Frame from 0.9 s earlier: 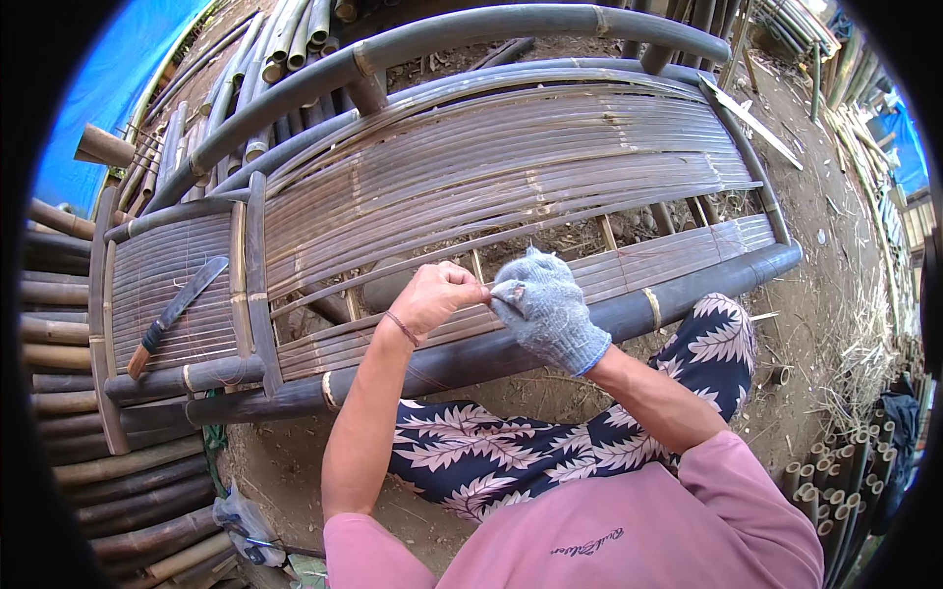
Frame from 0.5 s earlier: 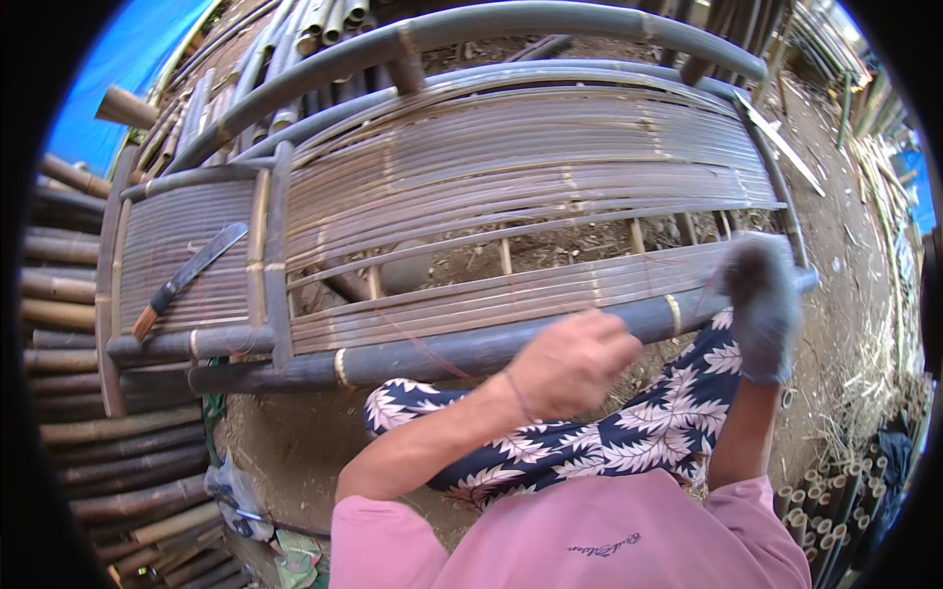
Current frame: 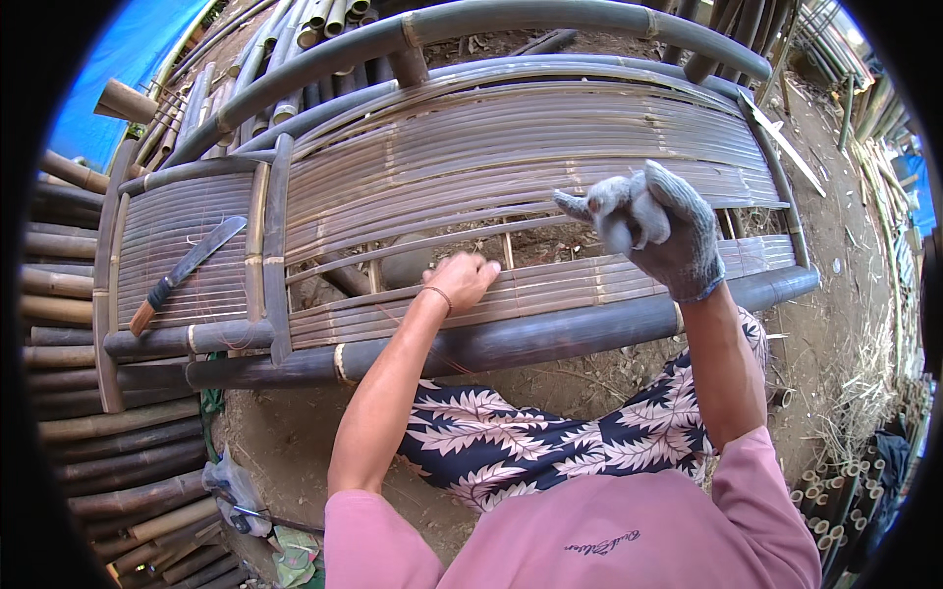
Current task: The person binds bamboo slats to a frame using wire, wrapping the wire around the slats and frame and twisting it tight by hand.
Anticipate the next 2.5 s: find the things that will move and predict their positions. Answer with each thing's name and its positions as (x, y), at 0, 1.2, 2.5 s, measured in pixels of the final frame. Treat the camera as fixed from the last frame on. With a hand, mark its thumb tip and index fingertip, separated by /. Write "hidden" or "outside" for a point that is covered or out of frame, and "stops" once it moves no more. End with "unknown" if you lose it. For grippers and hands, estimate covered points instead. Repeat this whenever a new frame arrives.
thin copper wire: (516, 280) (512, 285) (386, 300)
left hand: (494, 264)/(484, 268) (455, 324)/(456, 321) (373, 282)/(380, 285)
right hand: (625, 177)/(597, 213) (594, 312)/(602, 252) (411, 327)/(419, 327)

